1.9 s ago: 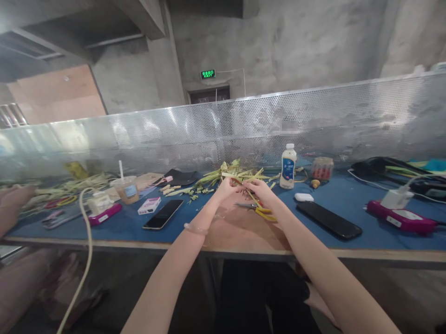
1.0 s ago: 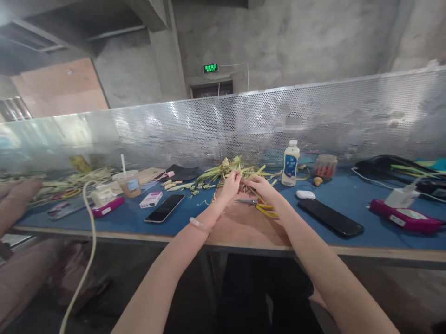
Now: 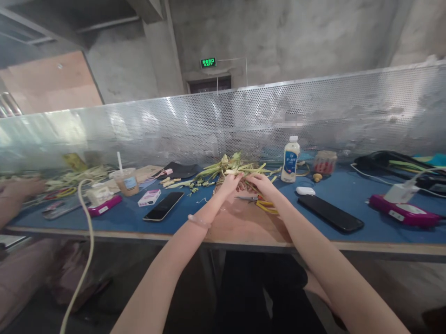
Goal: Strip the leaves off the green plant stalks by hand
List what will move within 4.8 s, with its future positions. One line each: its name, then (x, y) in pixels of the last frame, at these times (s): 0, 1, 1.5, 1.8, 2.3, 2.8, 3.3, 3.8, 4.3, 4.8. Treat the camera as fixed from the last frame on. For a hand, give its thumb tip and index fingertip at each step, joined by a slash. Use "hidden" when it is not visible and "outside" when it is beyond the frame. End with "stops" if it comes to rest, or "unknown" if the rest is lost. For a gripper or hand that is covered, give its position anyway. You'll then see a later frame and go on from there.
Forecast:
left hand: (244, 173)/(245, 180) (246, 178)/(247, 178) (245, 180)/(246, 182) (245, 180)/(246, 181) (243, 175)/(242, 177) (239, 173)/(238, 175) (238, 172)/(236, 175) (241, 174)/(240, 173) (242, 178)/(246, 176) (246, 182)/(247, 183)
right hand: (247, 178)/(247, 181) (248, 174)/(243, 175) (248, 173)/(243, 175) (248, 174)/(243, 173) (250, 171)/(250, 177) (262, 163)/(251, 178) (268, 164)/(260, 172) (258, 166)/(252, 174) (245, 178)/(244, 183) (249, 174)/(248, 175)

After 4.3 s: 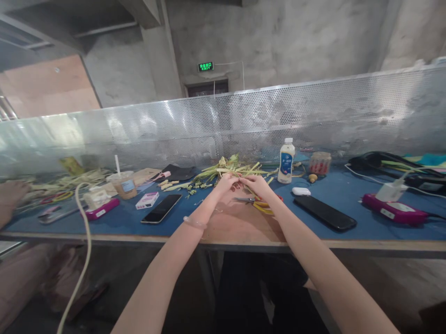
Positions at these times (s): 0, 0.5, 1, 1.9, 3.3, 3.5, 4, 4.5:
right hand: (241, 180)/(241, 184) (246, 176)/(244, 177) (245, 175)/(244, 179) (242, 183)/(240, 183) (239, 185)/(241, 172) (240, 182)/(240, 174) (245, 175)/(245, 176) (246, 174)/(246, 177)

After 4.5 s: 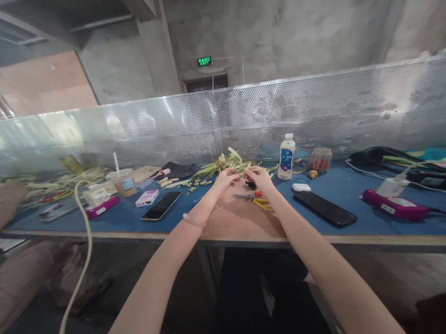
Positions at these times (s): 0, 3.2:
pale green leafy stalk: (240, 171) (233, 184)
left hand: (241, 175)/(239, 174) (200, 197)/(201, 196)
right hand: (245, 171)/(246, 173) (248, 194)/(247, 192)

